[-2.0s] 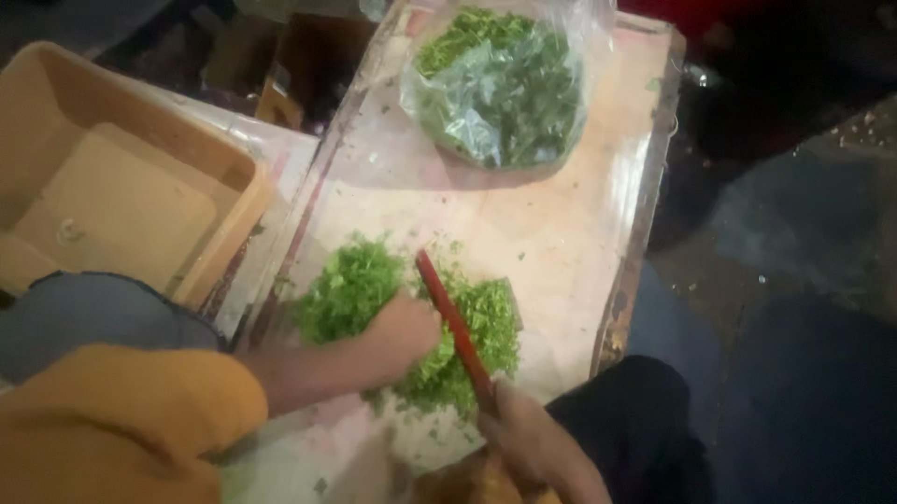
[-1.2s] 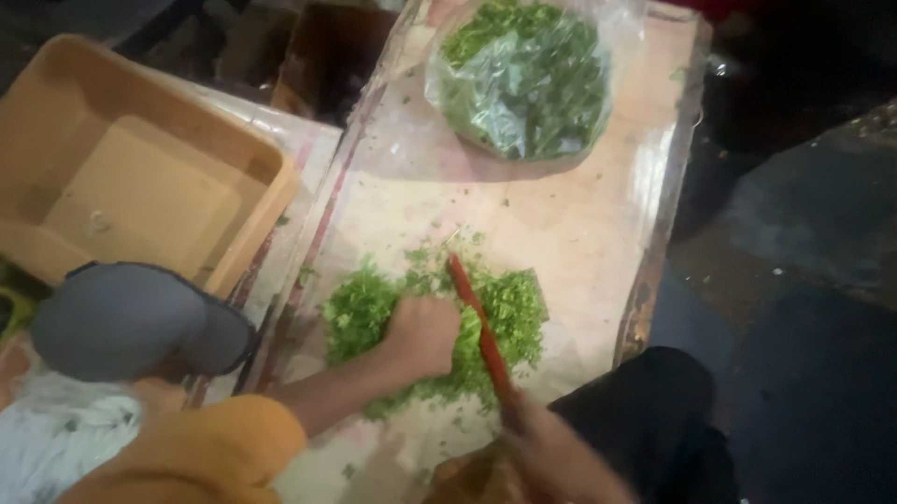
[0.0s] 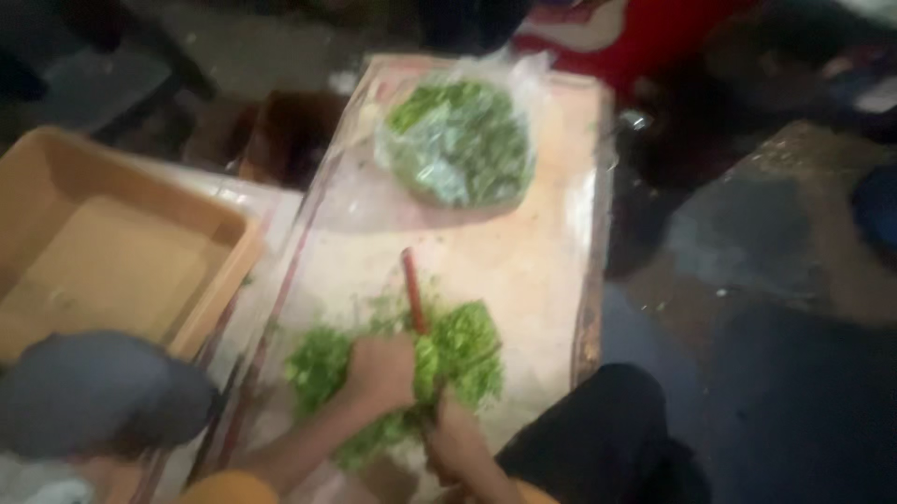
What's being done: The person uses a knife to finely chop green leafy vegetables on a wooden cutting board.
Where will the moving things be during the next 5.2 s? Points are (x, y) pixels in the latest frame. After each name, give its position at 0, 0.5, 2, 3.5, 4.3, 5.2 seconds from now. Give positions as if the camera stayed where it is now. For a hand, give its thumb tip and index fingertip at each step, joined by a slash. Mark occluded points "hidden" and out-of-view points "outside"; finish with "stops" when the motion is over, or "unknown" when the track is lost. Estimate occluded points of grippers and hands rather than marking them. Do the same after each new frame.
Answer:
bunch of leafy green coriander: (360, 371) (366, 361) (353, 375) (345, 390) (347, 388) (349, 380)
left hand: (414, 372)/(404, 357) (417, 382)/(402, 359) (389, 362)/(379, 339) (400, 381)/(374, 343) stops
right hand: (416, 409)/(432, 388) (424, 391)/(426, 362) (440, 385)/(447, 353) (430, 408)/(434, 381) (435, 410)/(436, 385) (436, 405)/(444, 384)

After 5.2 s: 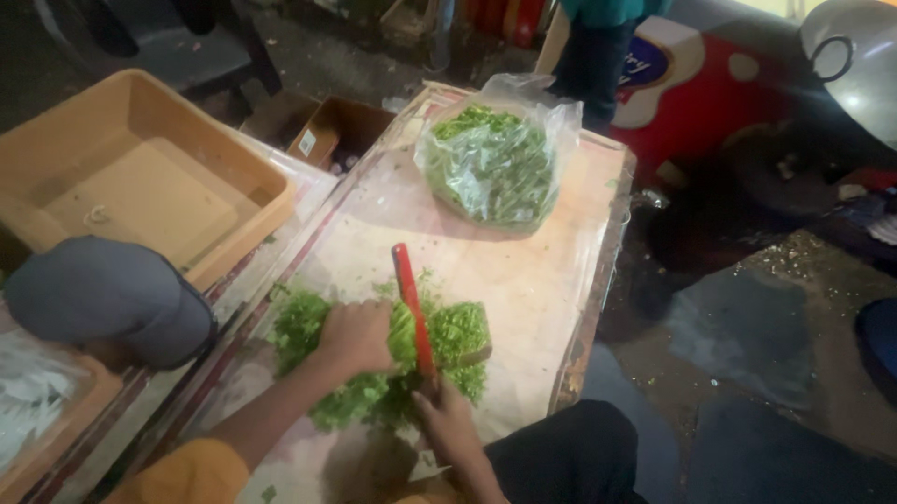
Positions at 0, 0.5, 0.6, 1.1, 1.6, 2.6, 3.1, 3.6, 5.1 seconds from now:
long red-bladed knife: (419, 329) (418, 336) (415, 354) (431, 370) (429, 372) (412, 336) (412, 339) (435, 335) (432, 331)
bunch of leafy green coriander: (343, 347) (342, 352) (339, 350) (346, 342) (348, 342) (350, 346) (353, 353) (368, 351) (350, 326)
left hand: (388, 364)/(377, 320) (386, 349)/(375, 321) (385, 354)/(373, 323) (389, 341)/(392, 333) (390, 340)/(392, 334) (399, 361)/(393, 329) (401, 348)/(398, 324) (399, 371)/(417, 308) (380, 361)/(393, 338)
right hand: (417, 395)/(428, 379) (404, 414)/(415, 392) (405, 429)/(416, 405) (422, 445)/(432, 434) (419, 456)/(425, 437) (391, 414)/(403, 367) (398, 414)/(414, 374) (429, 404)/(443, 381) (431, 400)/(433, 395)

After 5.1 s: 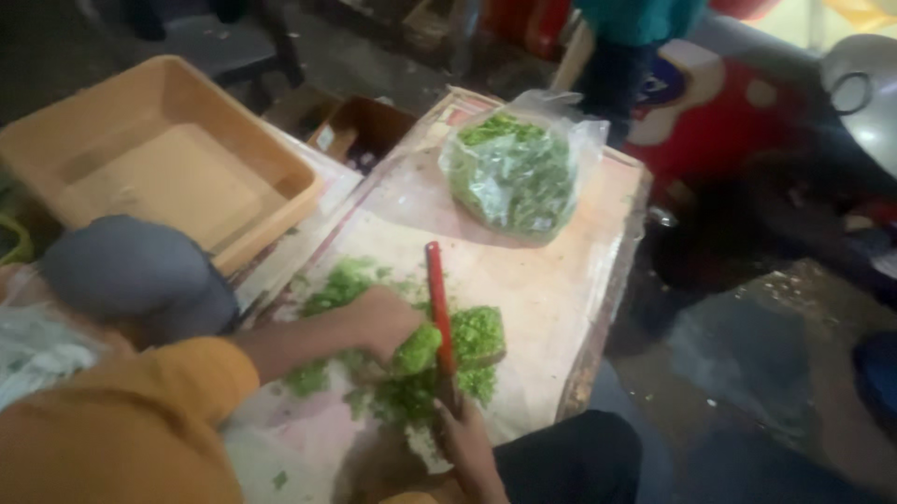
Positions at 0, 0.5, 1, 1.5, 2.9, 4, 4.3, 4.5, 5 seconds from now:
long red-bladed knife: (443, 333) (445, 327) (437, 358) (428, 353) (434, 344) (418, 339) (420, 339) (422, 359) (421, 339)
bunch of leafy green coriander: (364, 322) (358, 340) (345, 338) (350, 339) (346, 360) (353, 344) stops
left hand: (392, 360)/(406, 337) (381, 375)/(426, 330) (384, 370)/(376, 355) (393, 378)/(395, 346) (358, 378)/(391, 332) (373, 350)/(388, 330) (378, 358)/(390, 327) (382, 350)/(397, 321) (380, 353)/(389, 328)
right hand: (437, 403)/(439, 397) (435, 402)/(446, 400) (444, 422)/(457, 426) (415, 421)/(428, 401) (429, 423)/(437, 408) (413, 426)/(428, 405) (417, 424)/(433, 398) (400, 435)/(421, 410) (403, 414)/(421, 399)

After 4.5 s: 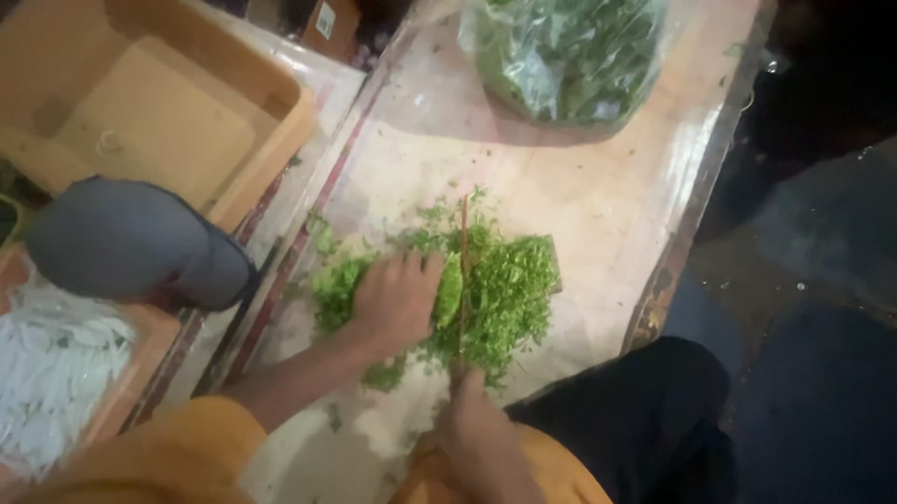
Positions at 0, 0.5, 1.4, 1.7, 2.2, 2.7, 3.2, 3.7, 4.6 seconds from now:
long red-bladed knife: (462, 301) (459, 279) (451, 257) (463, 291) (453, 262) (452, 256) (475, 252) (473, 248) (478, 253)
left hand: (414, 301)/(426, 267) (413, 303)/(418, 275) (420, 312)/(425, 262) (416, 312)/(421, 273) (428, 304)/(420, 270) (430, 318)/(431, 260) (417, 300)/(428, 256) (420, 292)/(432, 259) (430, 303)/(439, 274)
right hand: (448, 386)/(468, 356) (449, 363)/(466, 343) (441, 338)/(455, 318) (457, 374)/(467, 337) (434, 339)/(453, 310) (447, 337)/(464, 318) (466, 327)/(477, 303) (471, 325)/(479, 302) (469, 323)/(479, 295)

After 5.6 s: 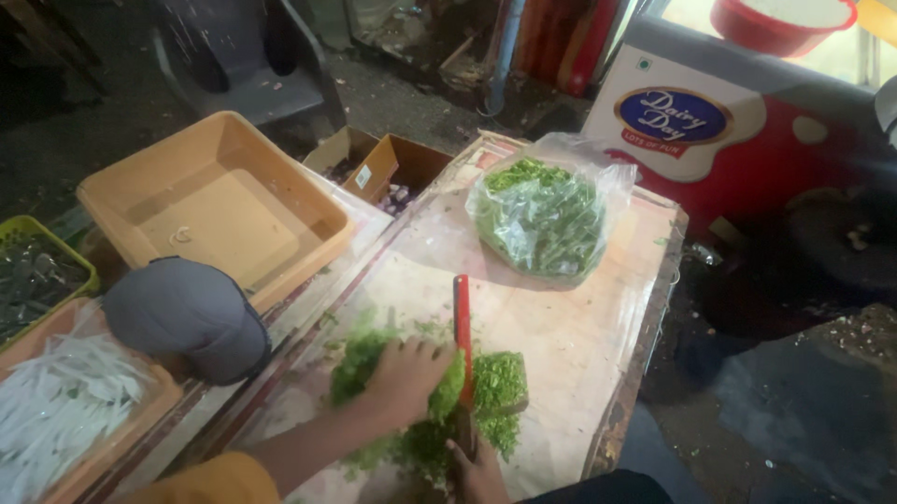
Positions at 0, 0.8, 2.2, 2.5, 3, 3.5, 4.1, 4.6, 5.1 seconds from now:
long red-bladed knife: (464, 364) (467, 370) (460, 374) (467, 405) (455, 378) (454, 373) (462, 384) stops
left hand: (420, 399)/(451, 340) (429, 392)/(448, 349) (419, 406)/(416, 392) (420, 403)/(424, 377) (435, 406)/(428, 385) (421, 398)/(415, 383) (425, 402)/(444, 339) (427, 407)/(439, 348) (420, 383)/(425, 357)
right hand: (450, 445)/(460, 419) (452, 442)/(455, 428) (433, 448)/(447, 426) (455, 489)/(465, 444) (421, 460)/(440, 444) (428, 452)/(444, 438) (448, 458)/(454, 449) (445, 455)/(448, 445) (450, 456)/(456, 447)

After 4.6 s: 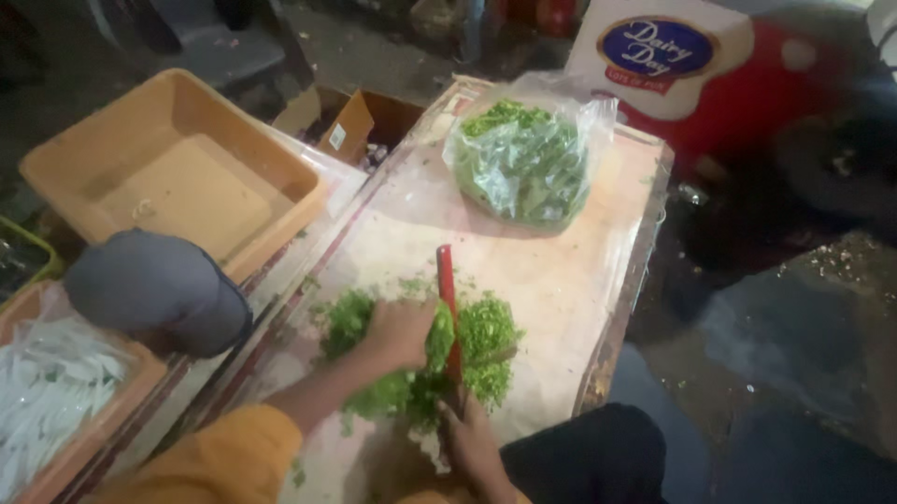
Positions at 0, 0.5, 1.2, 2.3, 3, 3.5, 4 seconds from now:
long red-bladed knife: (453, 336) (452, 337) (453, 334) (456, 339) (467, 324) (460, 360) (462, 373)
left hand: (416, 360)/(422, 301) (408, 338)/(410, 312) (416, 367)/(432, 294) (410, 366)/(437, 303) (413, 372)/(421, 331) (417, 371)/(410, 349) (420, 371)/(416, 349)
right hand: (438, 402)/(441, 393) (444, 403)/(449, 394) (444, 402)/(450, 403) (447, 406)/(449, 402) (456, 400)/(469, 379) (465, 447)/(474, 431) (469, 456)/(474, 420)

